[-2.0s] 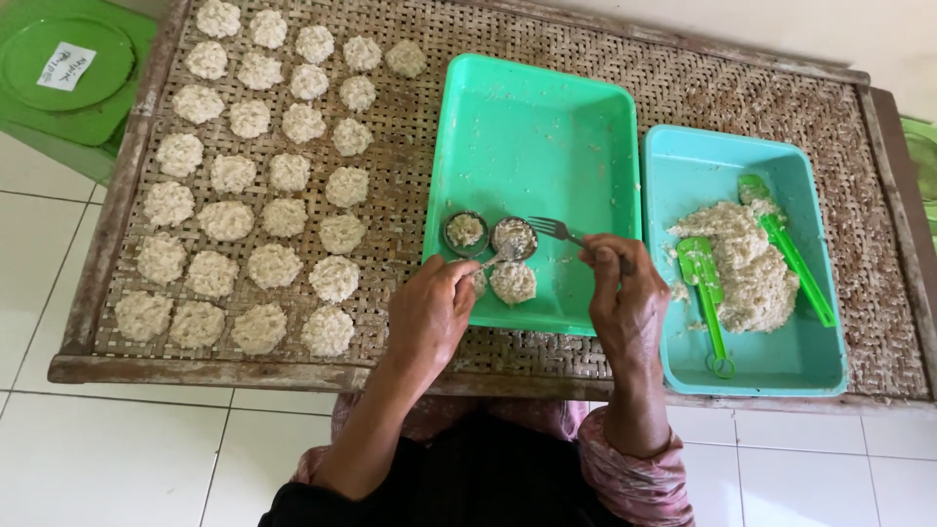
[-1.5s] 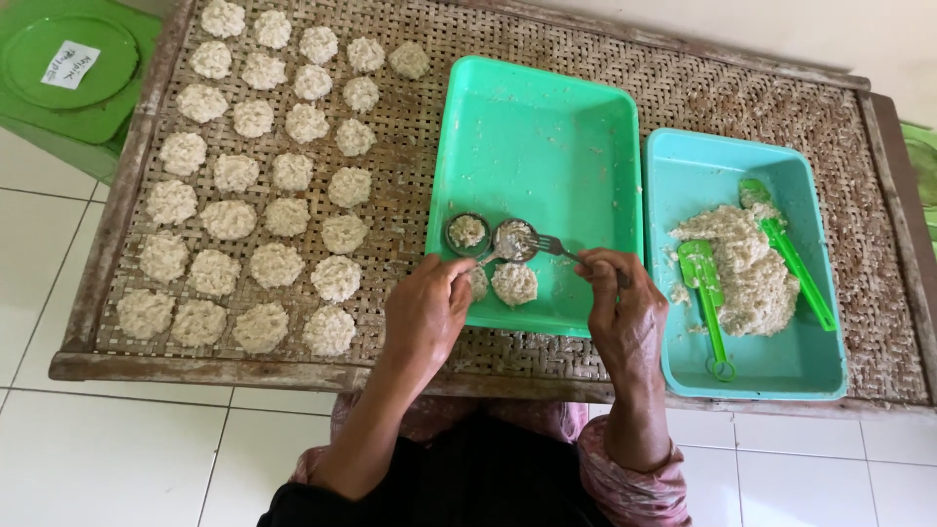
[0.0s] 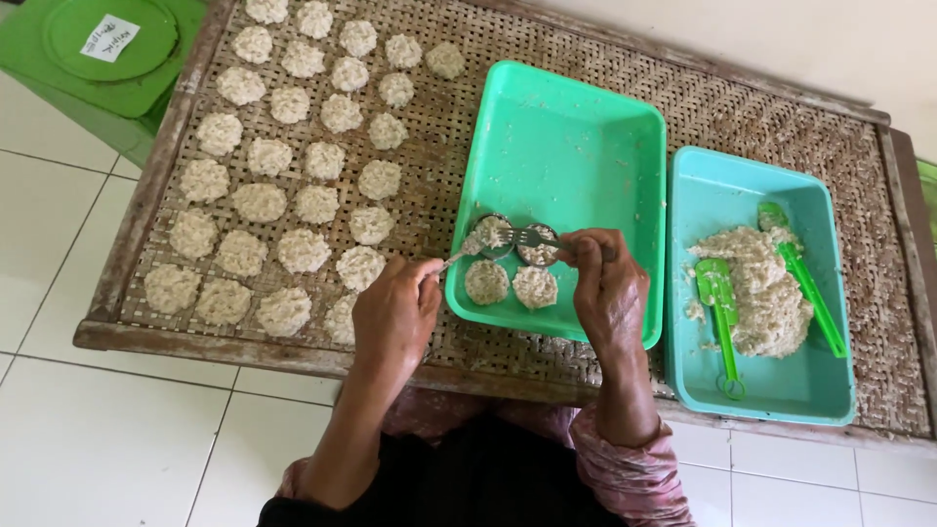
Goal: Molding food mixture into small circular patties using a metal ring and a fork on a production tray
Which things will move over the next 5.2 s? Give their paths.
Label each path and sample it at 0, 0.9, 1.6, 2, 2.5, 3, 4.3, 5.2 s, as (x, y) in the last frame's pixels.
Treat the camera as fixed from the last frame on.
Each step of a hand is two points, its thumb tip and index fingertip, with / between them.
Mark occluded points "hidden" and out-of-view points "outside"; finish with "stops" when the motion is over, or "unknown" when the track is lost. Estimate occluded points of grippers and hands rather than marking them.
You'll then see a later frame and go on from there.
metal fork: (451, 259) (455, 264) (432, 258) (432, 258) (434, 257) (435, 256) (466, 267) (461, 253)
metal fork: (556, 243) (553, 252) (530, 238) (537, 237) (537, 237) (532, 245) (556, 248) (551, 233)
left hand: (430, 278)/(435, 264) (435, 282)/(441, 270) (407, 276)/(412, 258) (407, 278)/(413, 257) (409, 277)/(415, 257) (409, 278)/(415, 257) (448, 279)/(456, 267) (448, 269)/(452, 255)
right hand: (586, 234)/(572, 245) (582, 241)/(566, 251) (564, 233)/(548, 240) (567, 231)/(554, 239) (563, 226)/(548, 235) (561, 234)/(547, 244) (576, 244)/(565, 256) (563, 242)/(552, 247)

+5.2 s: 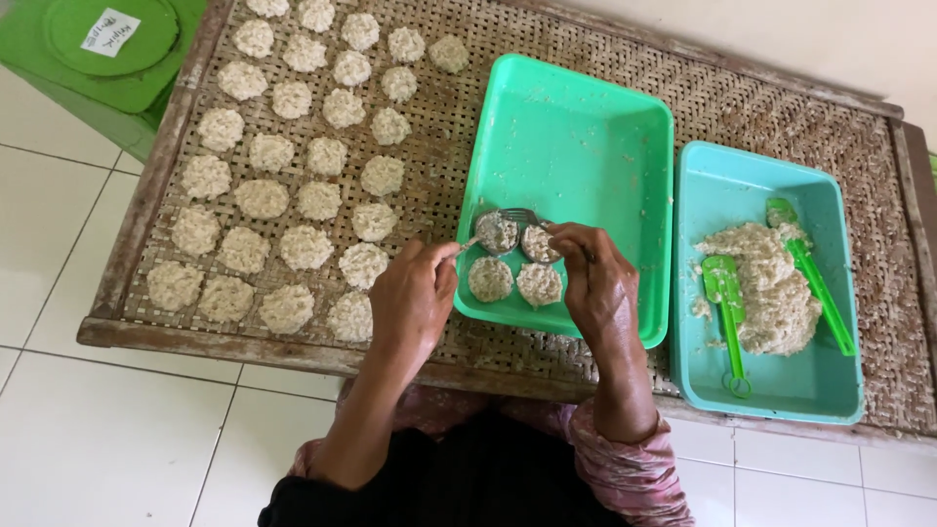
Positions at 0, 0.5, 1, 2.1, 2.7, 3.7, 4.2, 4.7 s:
metal fork: (463, 247) (461, 257) (455, 258) (464, 257) (457, 259) (458, 253) (449, 250) (462, 268)
metal fork: (553, 227) (565, 240) (556, 246) (561, 256) (563, 250) (564, 236) (557, 240) (616, 253)
left hand: (449, 264)/(453, 250) (443, 271)/(450, 260) (437, 276)/(446, 262) (444, 275)/(452, 262) (436, 274)/(442, 260) (439, 269)/(445, 256) (427, 271)/(431, 255) (454, 278)/(460, 262)
right hand: (565, 236)/(554, 242) (582, 240)/(569, 251) (582, 239)/(568, 248) (576, 244)/(565, 255) (585, 243)/(571, 255) (587, 233)/(574, 244) (586, 235)/(572, 244) (654, 240)/(630, 251)

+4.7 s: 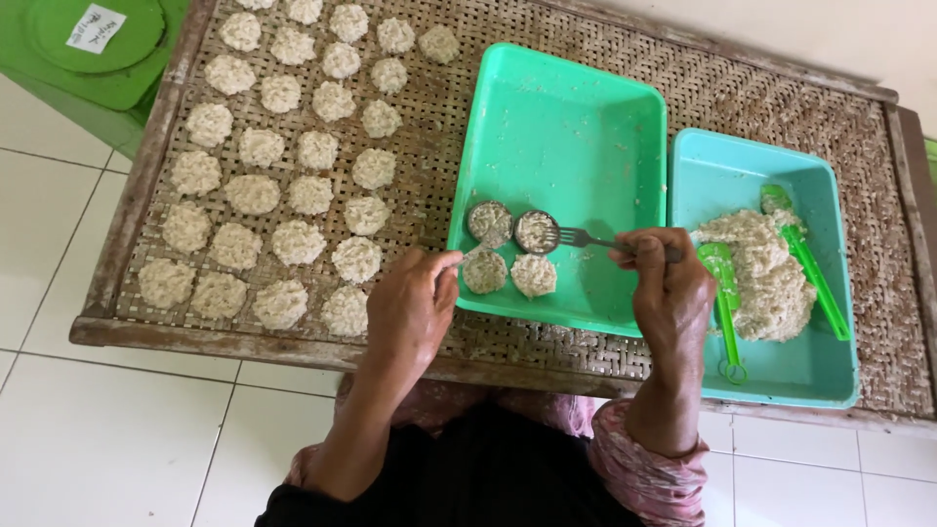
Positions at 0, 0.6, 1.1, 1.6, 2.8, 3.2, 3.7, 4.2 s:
metal fork: (457, 262) (486, 254) (502, 260) (488, 250) (491, 233) (434, 227) (441, 225) (451, 229)
metal fork: (612, 244) (599, 249) (598, 254) (599, 243) (439, 264) (395, 273) (397, 273) (406, 276)
left hand: (449, 272)/(455, 257) (469, 276)/(475, 263) (482, 277)/(491, 262) (469, 268)/(477, 256) (443, 263)/(463, 249) (395, 274)/(411, 258) (395, 272)/(414, 256) (405, 274)/(426, 258)
right hand: (650, 231)/(625, 243) (634, 236)/(614, 248) (631, 249)/(612, 256) (636, 240)/(617, 247) (485, 340)/(466, 327) (530, 196)/(505, 187) (513, 204)/(508, 213) (510, 204)/(495, 188)

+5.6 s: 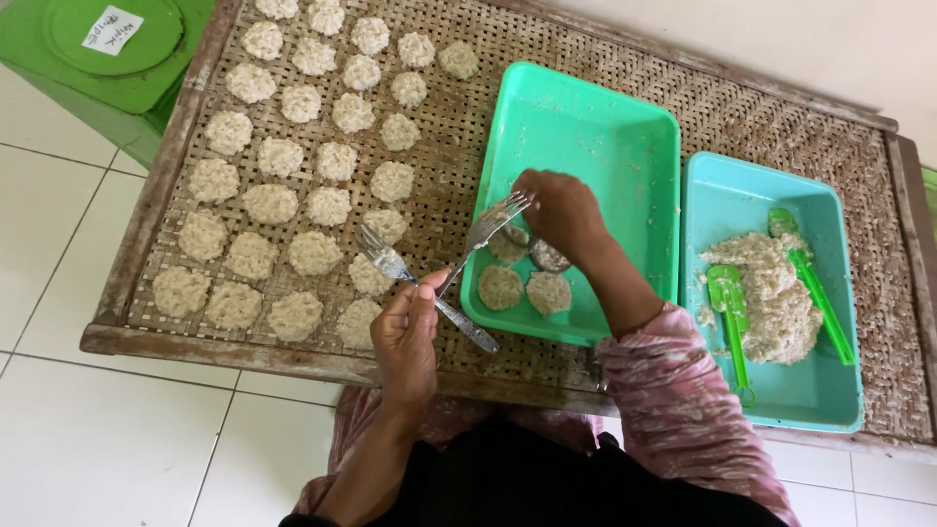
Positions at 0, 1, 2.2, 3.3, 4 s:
metal ring mold: (511, 227) (512, 201) stops
metal ring mold: (550, 252) (550, 252) (552, 251) (563, 247) (565, 208)
left hand: (427, 293)/(445, 276) (426, 293)/(446, 278) (436, 303)/(456, 286) stops
right hand: (529, 201)/(523, 192) (535, 185)/(531, 182) (531, 264)/(545, 207) (573, 231)/(562, 224) (584, 201)/(576, 188)

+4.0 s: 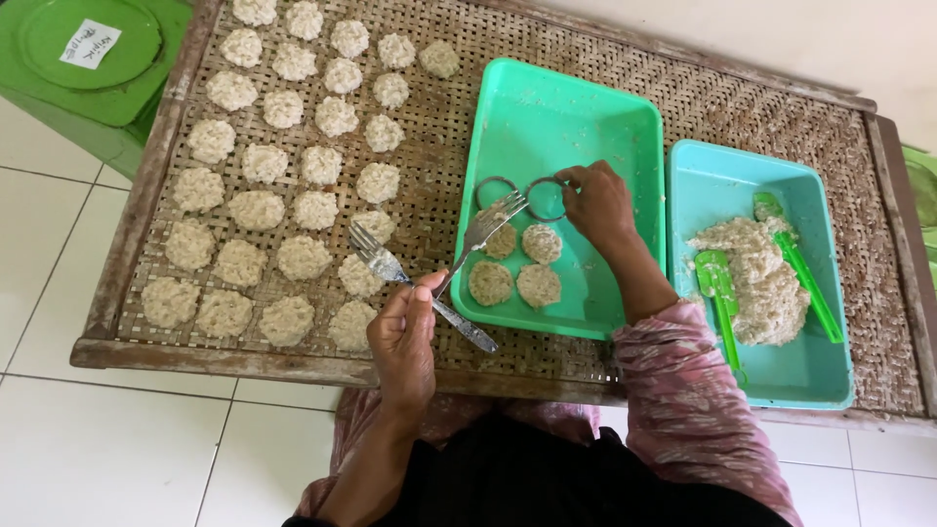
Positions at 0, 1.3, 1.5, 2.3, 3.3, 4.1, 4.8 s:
metal fork: (467, 249) (495, 252) (497, 251) (498, 256) (489, 249) (455, 217) (451, 212)
metal fork: (420, 291) (446, 291) (447, 291) (448, 292) (441, 289) (403, 248) (420, 218)
green plastic spatula: (722, 310) (722, 310) (725, 316) (813, 318) (785, 330) (651, 237) (560, 213)
scoop of food mixture: hidden hidden hidden hidden (737, 273) (583, 184) (505, 198)
left hand: (423, 294)/(444, 280) (449, 297)/(463, 293) (455, 296)/(468, 287) (455, 299)/(468, 291) (444, 293)/(456, 281) (409, 250)/(427, 250) (422, 224)/(427, 223)
right hand: (568, 191)/(559, 179) (724, 365)/(754, 353) (716, 363)/(747, 338) (822, 348)/(823, 321) (805, 360)/(801, 339) (678, 273)/(673, 244) (603, 239)/(585, 225)

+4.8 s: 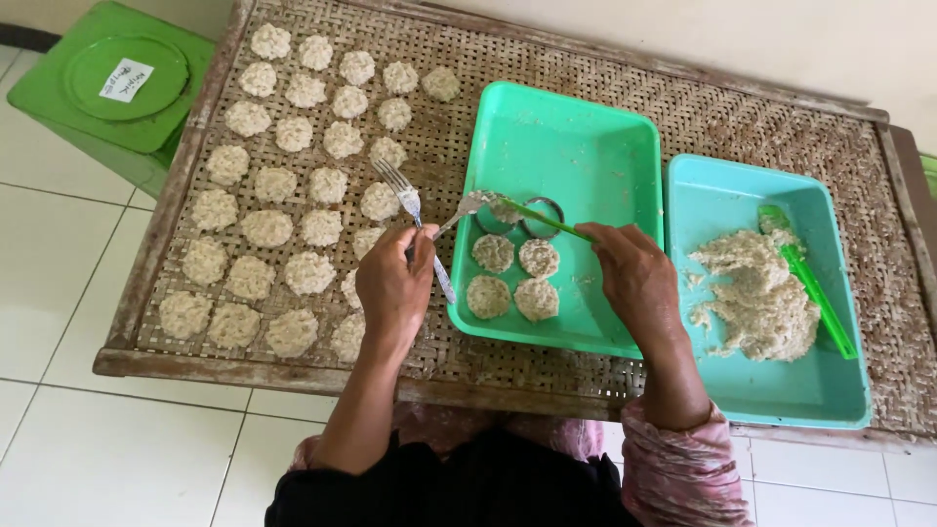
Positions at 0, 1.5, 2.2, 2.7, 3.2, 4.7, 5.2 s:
metal fork: (449, 222) (465, 221) (468, 223) (475, 231) (484, 230) (497, 221) (504, 226)
metal fork: (420, 228) (442, 221) (441, 222) (442, 239) (451, 238) (475, 220) (484, 223)
green plastic spatula: (553, 222) (570, 219) (589, 218) (791, 296) (764, 292) (591, 234) (590, 230)
left hand: (421, 234)/(428, 233) (444, 234)/(443, 237) (449, 236)/(443, 239) (447, 249)/(454, 240) (453, 243)/(459, 238) (475, 228)/(476, 229) (484, 229)/(480, 238)
right hand: (596, 246)/(578, 233) (600, 244)/(587, 224) (628, 249)/(613, 229) (802, 335)/(811, 304) (770, 314)/(772, 297) (623, 257)/(612, 243) (622, 254)/(612, 240)

